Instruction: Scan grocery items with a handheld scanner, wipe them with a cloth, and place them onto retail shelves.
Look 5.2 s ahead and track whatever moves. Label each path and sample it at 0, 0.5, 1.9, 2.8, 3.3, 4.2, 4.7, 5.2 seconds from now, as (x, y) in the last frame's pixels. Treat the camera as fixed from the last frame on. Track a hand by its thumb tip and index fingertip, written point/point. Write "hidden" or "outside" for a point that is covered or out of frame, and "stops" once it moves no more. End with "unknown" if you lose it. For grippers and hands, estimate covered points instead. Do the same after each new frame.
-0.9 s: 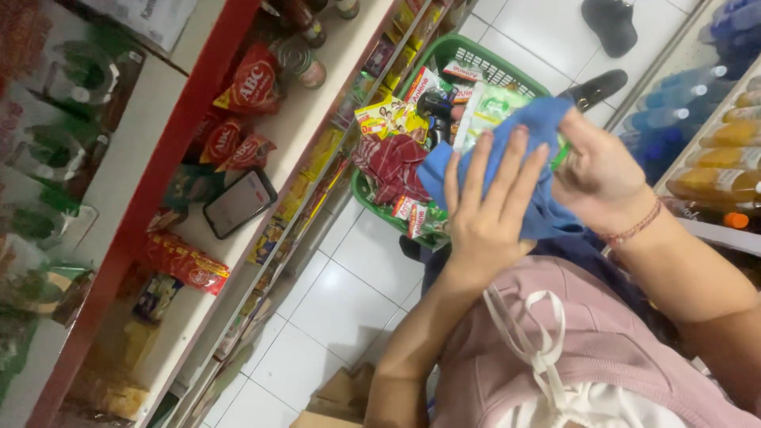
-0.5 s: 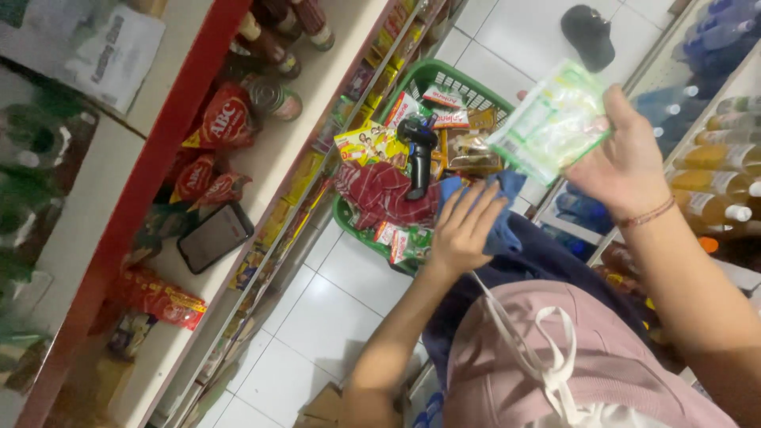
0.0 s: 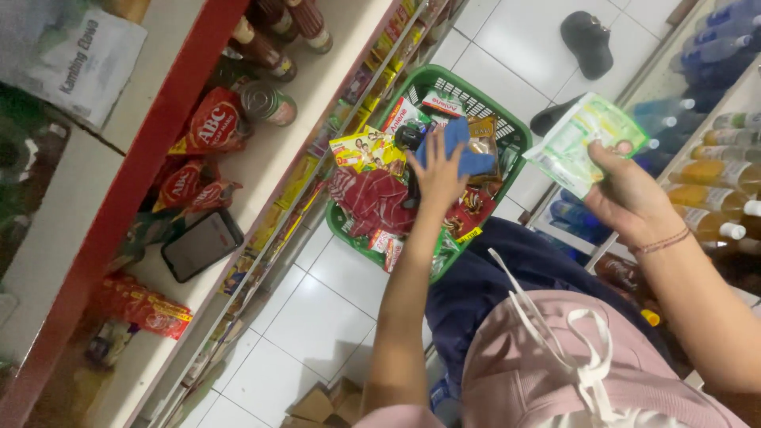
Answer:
green Milo sachet: (586, 143) (529, 158) (439, 188) (456, 197) (462, 202) (539, 169) (535, 142) (524, 129)
blue cloth: (458, 149) (440, 145) stops
maroon patterned cloth: (372, 200) (383, 210) (404, 257) (418, 248) (398, 215) (361, 202) stops
black handheld barcode scanner: (410, 145) (410, 145) (410, 145) (410, 145) (408, 142) (406, 139) (403, 145) (432, 232)
left hand: (459, 179)/(451, 142) (370, 211)/(346, 199) (422, 269)/(407, 243) (441, 279)/(436, 247) (433, 233)/(402, 206) (411, 175)/(393, 150) (425, 172)/(390, 153) (429, 264)/(431, 244)
right hand: (596, 145)/(589, 133) (551, 145)/(537, 142) (477, 184)/(421, 182) (477, 194)/(417, 150) (472, 190)/(413, 189) (555, 144)/(511, 144) (568, 122)/(536, 119) (543, 122)/(524, 114)

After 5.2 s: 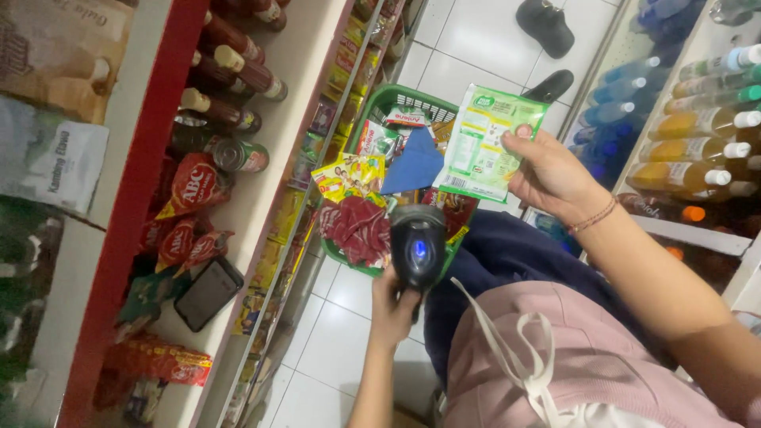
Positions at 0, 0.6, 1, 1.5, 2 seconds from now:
green Milo sachet: (490, 143) (485, 147) (518, 133) (473, 183) (276, 363)
black handheld barcode scanner: (417, 252) (440, 287) (396, 205) (375, 185) (318, 283)
left hand: (420, 283)/(420, 263) (442, 330)/(439, 297) (418, 229)/(391, 207) (410, 202)/(389, 187) (277, 383)/(269, 368)
right hand: (506, 134)/(488, 128) (500, 138)/(483, 130) (526, 149)/(494, 117) (501, 138)/(441, 155) (306, 365)/(269, 321)

